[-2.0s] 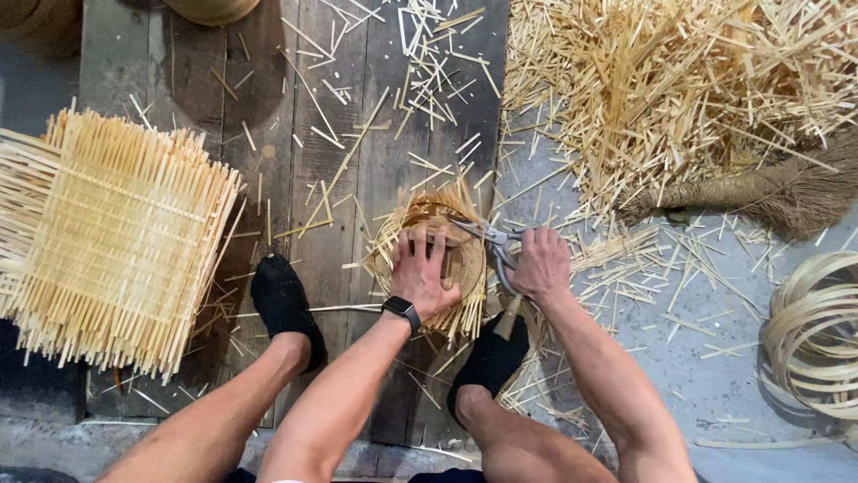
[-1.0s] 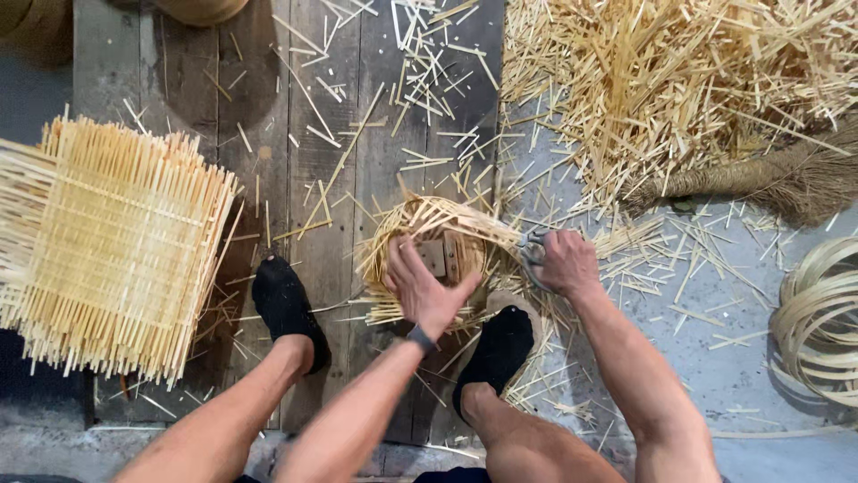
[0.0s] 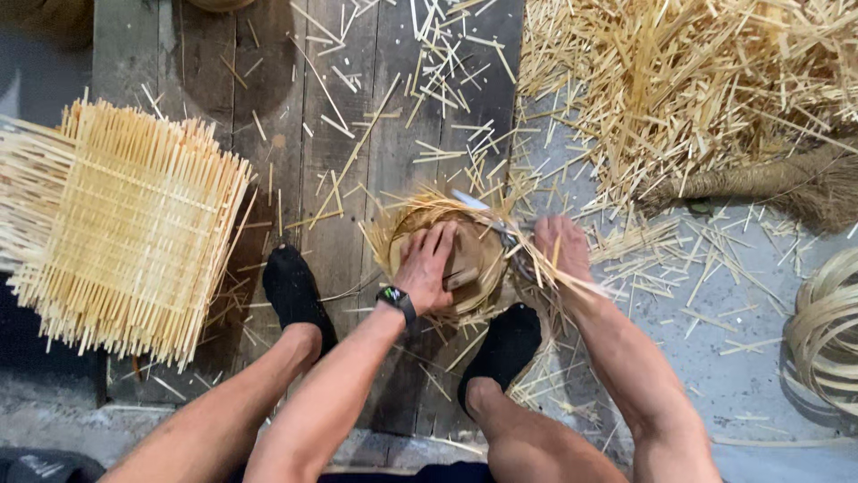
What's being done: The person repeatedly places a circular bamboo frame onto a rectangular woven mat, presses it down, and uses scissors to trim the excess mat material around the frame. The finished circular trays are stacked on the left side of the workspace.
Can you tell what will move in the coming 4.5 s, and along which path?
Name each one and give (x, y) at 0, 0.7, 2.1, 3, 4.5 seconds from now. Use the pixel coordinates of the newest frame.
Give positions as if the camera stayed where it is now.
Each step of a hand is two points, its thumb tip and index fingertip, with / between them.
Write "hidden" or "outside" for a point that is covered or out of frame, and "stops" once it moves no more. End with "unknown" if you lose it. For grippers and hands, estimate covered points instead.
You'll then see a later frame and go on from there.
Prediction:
metal scissors: (505, 228) (512, 243) (514, 239) (607, 250) (603, 240)
round wooden mold with handle: (453, 259) (445, 251) (447, 262) (454, 269) (457, 241)
left hand: (455, 297)/(451, 222) (456, 291)/(459, 226) (452, 299)/(467, 247) (450, 210)/(445, 206) (421, 264)/(417, 258)
right hand: (548, 236)/(553, 229) (540, 239)/(547, 239) (544, 245)/(549, 225) (618, 273)/(630, 269) (502, 277)/(498, 276)

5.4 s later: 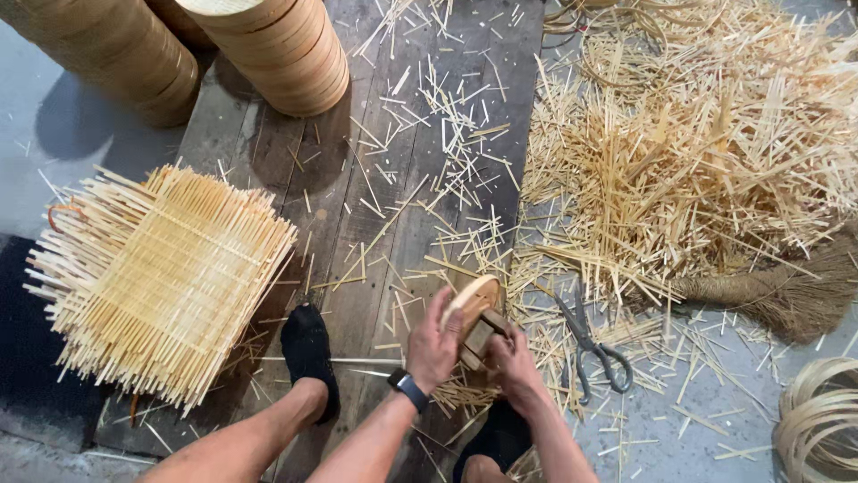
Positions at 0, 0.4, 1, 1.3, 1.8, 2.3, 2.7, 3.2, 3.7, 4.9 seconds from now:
round woven bamboo tray: (469, 306) (449, 317) (433, 8) stops
round wooden mold with handle: (483, 335) (482, 349) (522, 348) (471, 327) (443, 310) (449, 299) (453, 294) hidden hidden hidden
rectangular woven bamboo mat: (184, 282) (184, 282) (184, 282) (184, 282) (192, 266) (195, 255) (162, 254) (442, 313) (446, 312) (401, 267)
large bunch of bamboo hoops: (823, 423) (823, 423) (823, 423) (823, 423) (823, 423) (823, 423) (823, 423) (823, 423) (823, 423) (842, 463)
left hand: (457, 311)/(448, 291) (421, 291)/(430, 288) (411, 265)/(412, 256) (436, 312)/(433, 310) (244, 306)/(221, 297) (240, 306)/(204, 283) (199, 263)/(183, 245) (403, 380)/(425, 360) (417, 337)/(402, 296) (388, 349)/(403, 302)
right hand: (494, 344)/(507, 328) (481, 347)/(480, 331) (542, 365)/(533, 346) (527, 336)/(493, 323) (472, 345)/(466, 340) (485, 345)/(477, 350) (500, 328)/(488, 333) (489, 338)/(495, 322) (487, 330)/(493, 318) (714, 436)/(719, 447)

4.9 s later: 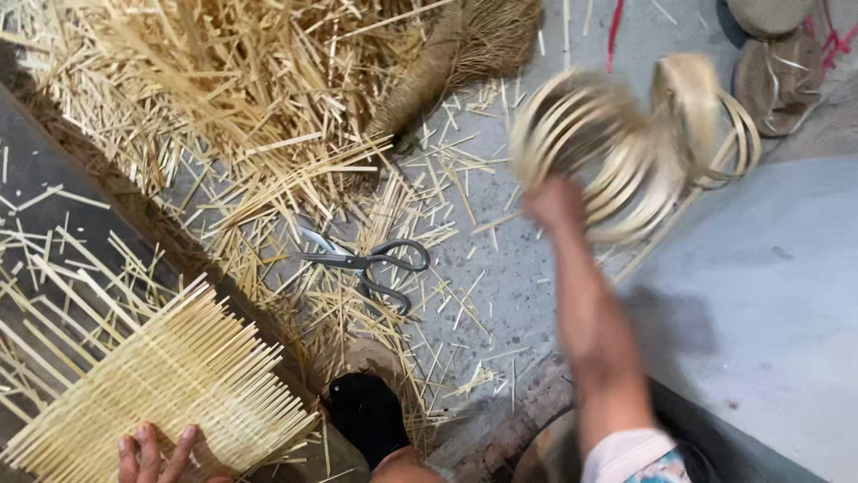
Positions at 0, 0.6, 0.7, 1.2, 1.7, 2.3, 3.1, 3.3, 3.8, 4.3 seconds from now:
rectangular woven bamboo mat: (154, 396) (143, 396) (136, 397) (153, 376) (181, 358) (202, 365) outside stops
large bunch of bamboo hoops: (593, 158) (486, 327) stops
small bunch of bamboo hoops: (704, 121) (704, 121) (630, 122) (631, 133) (582, 324) (489, 275) (477, 276) stops
single bamboo hoop: hidden hidden hidden hidden hidden hidden outside outside outside (189, 478)
left hand: (230, 473)/(190, 427) (223, 469)/(180, 419) (209, 458)/(173, 420) (219, 456)/(180, 406) (250, 428)/(219, 381) (269, 433)/(237, 382) (125, 458)/(134, 409) outside/(126, 465) outside/(23, 473) outside
right hand: (528, 194)/(540, 194) (617, 162)/(659, 150) (610, 167)/(659, 132) (557, 187)/(565, 170) (521, 280)/(525, 267) (531, 251)/(533, 244) outside/(85, 472) outside (64, 421)/(70, 394) (182, 293)/(243, 327)

